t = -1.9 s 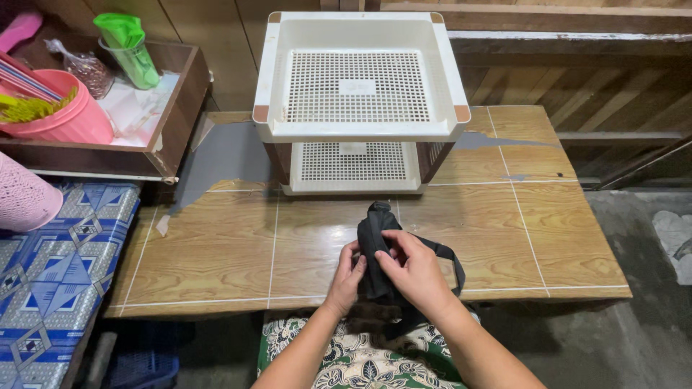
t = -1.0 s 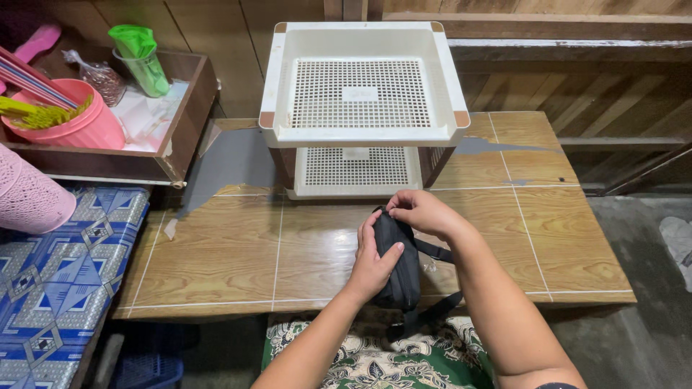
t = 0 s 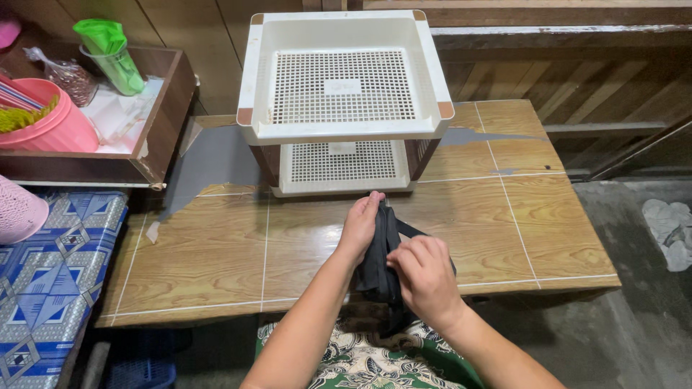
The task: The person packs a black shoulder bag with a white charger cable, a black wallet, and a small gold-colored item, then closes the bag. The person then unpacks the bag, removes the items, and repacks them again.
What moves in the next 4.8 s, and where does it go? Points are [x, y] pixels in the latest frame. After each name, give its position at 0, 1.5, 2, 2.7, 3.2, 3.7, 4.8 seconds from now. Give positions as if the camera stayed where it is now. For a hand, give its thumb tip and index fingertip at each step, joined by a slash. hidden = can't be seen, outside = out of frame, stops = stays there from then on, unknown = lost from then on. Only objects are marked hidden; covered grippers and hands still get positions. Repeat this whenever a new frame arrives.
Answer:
dark sunglasses: hidden hidden hidden [391, 254] [417, 145] [396, 87] [401, 93]
left hand: [375, 194]/[385, 196] [373, 250]/[375, 207] [364, 260]/[378, 222] [364, 253]/[371, 217] [375, 258]/[362, 211] [378, 261]/[362, 209] [368, 267]/[370, 216]
right hand: [393, 265]/[392, 258] [398, 268]/[388, 243] [374, 255]/[383, 243] [407, 261]/[407, 265] [441, 146]/[431, 146] [402, 88]/[406, 88] [387, 260]/[392, 243]

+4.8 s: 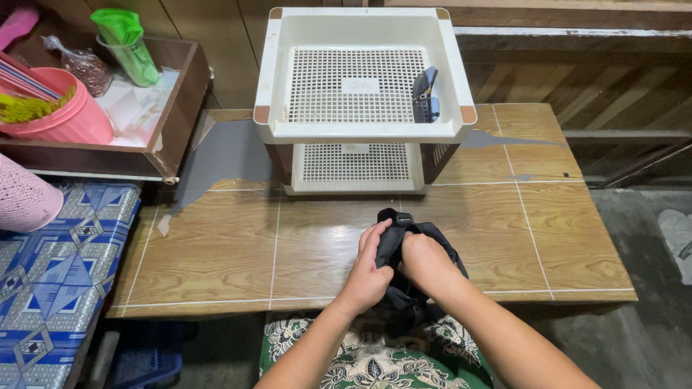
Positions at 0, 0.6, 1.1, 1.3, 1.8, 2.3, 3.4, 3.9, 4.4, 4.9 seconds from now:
black shoulder bag: [407, 268] [407, 268] [410, 268] [405, 268] [398, 262] [398, 262] [398, 262] [398, 262] [398, 262] [394, 253]
white charger cable: hidden [416, 253] [440, 239] [458, 215] [479, 280] [430, 265] [414, 279] [401, 232] [396, 23] [382, 55]
left hand: [385, 271]/[390, 220] [385, 268]/[386, 221] [397, 276]/[386, 220] [393, 262]/[377, 241] [409, 253]/[429, 236] [424, 254]/[441, 244] [424, 298]/[434, 301] [386, 238]/[407, 217] [388, 226]/[371, 180] [404, 247]/[394, 205]
right hand: [404, 264]/[409, 248] [430, 267]/[428, 251] [478, 245]/[478, 227] [498, 231]/[504, 211] [544, 319]/[537, 289] [463, 235]/[445, 233] [423, 261]/[399, 235] [395, 191]/[383, 189] [407, 16]/[409, 14] [403, 26]/[418, 35]

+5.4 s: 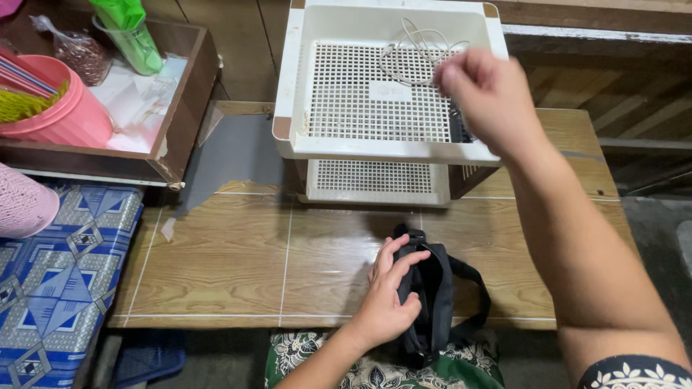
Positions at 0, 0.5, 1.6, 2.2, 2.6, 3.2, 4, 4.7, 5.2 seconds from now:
black shoulder bag: [424, 299] [428, 305] [431, 309] [431, 308] [427, 311] [439, 322] [426, 309] [425, 308] [437, 320]
black wallet with star emblem: hidden hidden [487, 113] [419, 114] [425, 116] stops
white charger adapter: hidden hidden [423, 308] [423, 308] hidden hidden [395, 99] [370, 118] [370, 118]
left hand: [415, 300]/[426, 258] [398, 307]/[422, 267] [410, 310]/[419, 259] [409, 310]/[418, 257] [404, 310]/[418, 262] [413, 318]/[425, 267] [400, 312]/[410, 260] [398, 309]/[407, 259] [407, 317]/[420, 266]
right hand: [450, 81]/[442, 81] [430, 295]/[434, 277] [506, 128]/[547, 106] [434, 104]/[439, 86] [431, 318]/[430, 317] [403, 297]/[394, 280] [404, 100]/[428, 62] [380, 126]/[381, 117] [399, 289]/[398, 286]

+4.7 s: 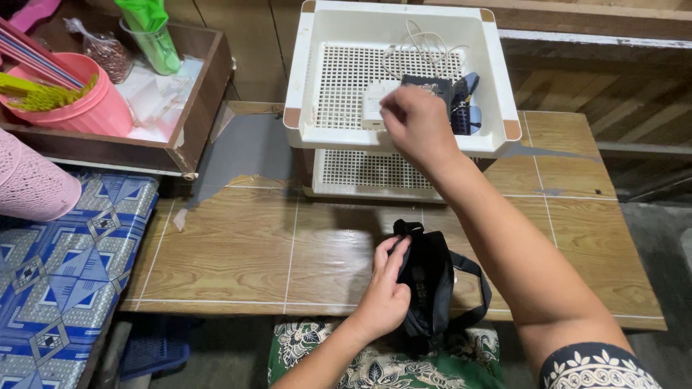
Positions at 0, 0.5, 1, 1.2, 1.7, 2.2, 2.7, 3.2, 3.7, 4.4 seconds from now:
black shoulder bag: [425, 289] [437, 300] [436, 298] [428, 296] [425, 293] [419, 288] [421, 293] [424, 302] [428, 296] [420, 295]
gold wristwatch: [422, 294] [428, 291] [435, 289] [439, 287] [367, 83] [342, 103] [349, 110] stops
left hand: [399, 288]/[408, 241] [407, 294]/[421, 246] [406, 295]/[418, 246] [403, 294]/[413, 244] [397, 294]/[407, 244] [394, 290]/[403, 240] [412, 280]/[402, 239] [409, 277]/[394, 243] [423, 336]/[407, 347] [444, 376]/[440, 361]
right hand: [384, 113]/[386, 105] [401, 277]/[400, 274] [413, 290]/[405, 280] [445, 299]/[440, 277] [365, 83]/[377, 51] [341, 106]/[347, 88] [404, 192]/[405, 180] [446, 263]/[448, 234] [451, 367]/[447, 346] [445, 360]/[454, 354]

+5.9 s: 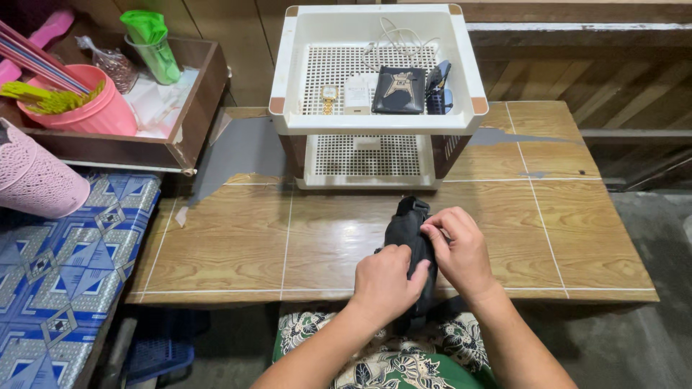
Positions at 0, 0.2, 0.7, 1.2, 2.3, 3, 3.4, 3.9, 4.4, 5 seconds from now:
black shoulder bag: [410, 261] [412, 260] [413, 259] [405, 264] [393, 268] [395, 269] [396, 269] [395, 270] [400, 268] [411, 270]
left hand: [428, 264]/[407, 267] [424, 266]/[414, 271] [427, 268]/[416, 274] [428, 277]/[423, 252] [379, 272]/[379, 246] [380, 274]/[380, 255] [380, 274]/[380, 256] [379, 274]/[381, 257] [374, 271]/[376, 254] [378, 271]/[381, 248]
right hand: [426, 226]/[431, 224] [426, 217]/[431, 217] [418, 203]/[424, 206] [450, 234]/[421, 232] [388, 266]/[387, 248] [389, 274]/[391, 258] [390, 275]/[391, 259] [391, 274]/[391, 260] [459, 256]/[464, 242] [467, 266]/[464, 242]

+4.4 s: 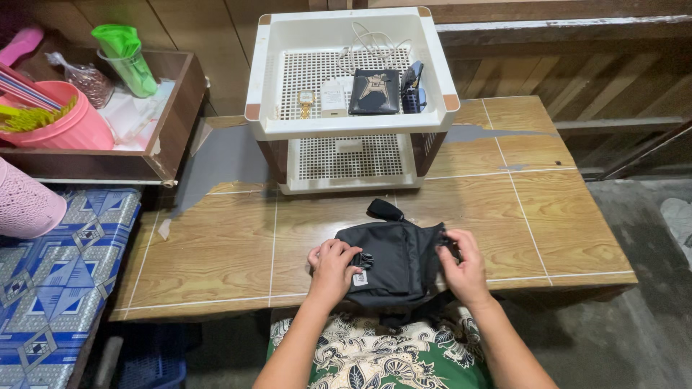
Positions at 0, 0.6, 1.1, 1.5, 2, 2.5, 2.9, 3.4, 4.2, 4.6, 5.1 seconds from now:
left hand: [359, 269]/[359, 252] [363, 269]/[364, 246] [397, 230]/[394, 223] [395, 226]/[389, 229] [392, 226]/[388, 230] [387, 223]/[383, 228] [370, 234]/[365, 226] [352, 236]/[357, 225] stops
right hand: [440, 249]/[445, 235] [449, 259]/[445, 235] [408, 239]/[408, 227] [415, 254]/[411, 244] [417, 277]/[412, 263] [415, 297]/[410, 282] [397, 261]/[397, 254] [385, 260]/[375, 249] [358, 256]/[347, 250] [359, 256]/[346, 246] [393, 260]/[393, 260]

